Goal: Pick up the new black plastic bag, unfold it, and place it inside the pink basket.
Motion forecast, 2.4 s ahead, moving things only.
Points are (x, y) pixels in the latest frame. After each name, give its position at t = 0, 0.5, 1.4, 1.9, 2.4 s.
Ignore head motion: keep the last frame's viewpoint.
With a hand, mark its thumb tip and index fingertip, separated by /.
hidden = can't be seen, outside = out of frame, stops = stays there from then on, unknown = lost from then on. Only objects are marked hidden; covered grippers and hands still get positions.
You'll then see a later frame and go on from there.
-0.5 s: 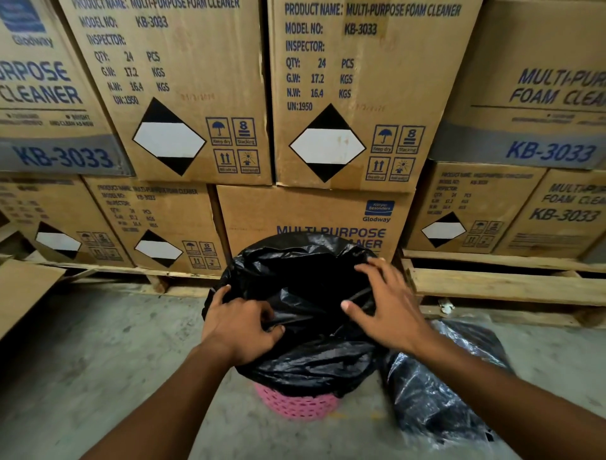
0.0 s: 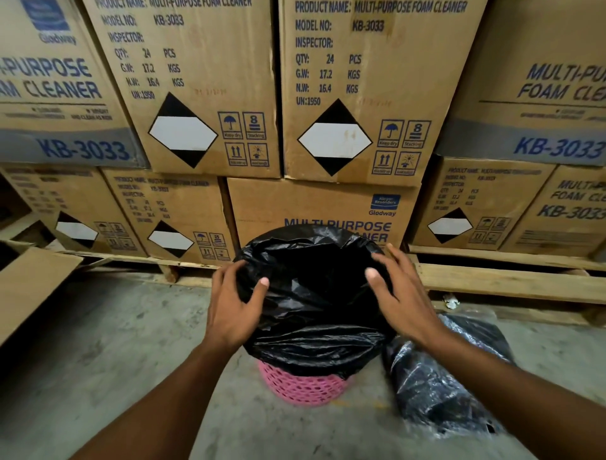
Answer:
black plastic bag: (314, 300) (324, 306) (330, 310) (330, 310) (312, 298)
left hand: (264, 277)/(246, 260) (255, 261)/(242, 247) (250, 256)/(241, 245) (249, 253)/(241, 245) (244, 256)/(236, 253)
right hand: (366, 271)/(372, 249) (287, 347)/(274, 292) (294, 338)/(291, 328) (288, 339)/(285, 322) (339, 252)/(340, 246)

